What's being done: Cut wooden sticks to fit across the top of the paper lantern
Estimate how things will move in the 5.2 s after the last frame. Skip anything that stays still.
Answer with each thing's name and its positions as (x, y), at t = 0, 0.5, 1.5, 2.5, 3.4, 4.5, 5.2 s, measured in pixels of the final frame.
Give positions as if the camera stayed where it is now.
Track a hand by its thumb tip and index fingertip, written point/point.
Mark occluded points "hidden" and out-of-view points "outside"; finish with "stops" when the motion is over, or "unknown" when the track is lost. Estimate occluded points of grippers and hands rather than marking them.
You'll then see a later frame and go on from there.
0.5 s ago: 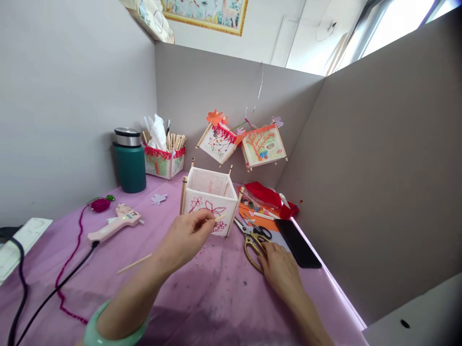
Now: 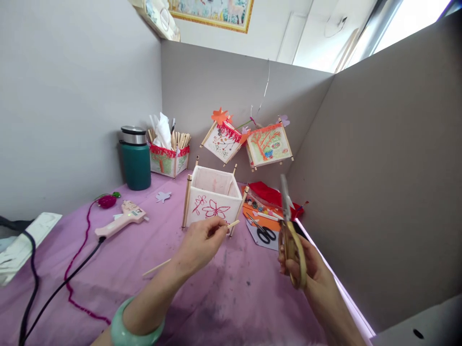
thin wooden stick: (189, 250) (190, 245) (180, 251) (179, 254) (178, 248) (178, 246) (175, 251)
gold-handled scissors: (289, 238) (253, 274) (245, 273) (246, 270) (241, 261) (242, 259) (247, 261)
left hand: (225, 228)/(226, 239) (228, 225)/(230, 237) (230, 234)/(229, 249) (229, 233)/(232, 239) (223, 228)/(226, 234) (227, 224)/(225, 229) (230, 228)/(226, 244)
right hand: (286, 254)/(287, 235) (247, 293)/(240, 261) (230, 274)/(232, 263) (234, 270)/(235, 268) (230, 258)/(233, 253) (230, 254)/(233, 252) (236, 259)/(235, 261)

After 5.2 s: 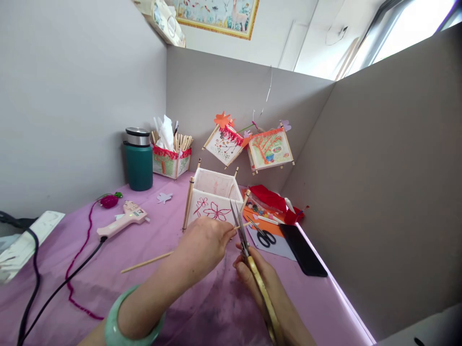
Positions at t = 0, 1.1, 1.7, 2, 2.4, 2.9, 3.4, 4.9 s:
thin wooden stick: (177, 252) (182, 244) (181, 243) (179, 242) (135, 243) (150, 230) (208, 225) (216, 173)
gold-handled scissors: (250, 261) (291, 259) (268, 248) stops
white paper lantern with pink flower drawing: (214, 200) (231, 207) (230, 207) (229, 207) (211, 209) (208, 209) stops
left hand: (232, 230)/(227, 246) (227, 227)/(221, 237) (218, 225)/(211, 227) (216, 224)/(211, 227) (180, 216)/(175, 220) (185, 206)/(180, 221) (212, 176)/(224, 184) (217, 168)/(215, 173)
right hand: (237, 262)/(236, 264) (272, 246)/(276, 248) (271, 246)/(272, 246) (253, 226)/(253, 223) (230, 231)/(232, 235) (229, 232)/(231, 239) (210, 242)/(207, 259) (221, 187)/(224, 190)

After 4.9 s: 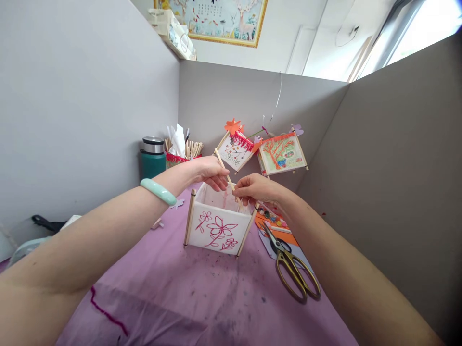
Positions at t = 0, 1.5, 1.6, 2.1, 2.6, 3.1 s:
thin wooden stick: (229, 180) (225, 192) (226, 192) (239, 185) (233, 222) (235, 241)
left hand: (230, 174)/(228, 180) (211, 178)/(211, 180) (209, 174)/(209, 175) (236, 173)/(242, 175) (238, 179)/(247, 176) (246, 219)/(254, 221)
right hand: (234, 194)/(238, 197) (241, 207)/(240, 208) (240, 207)/(240, 208) (239, 193)/(242, 197) (231, 254)/(233, 263) (232, 279)/(230, 284)

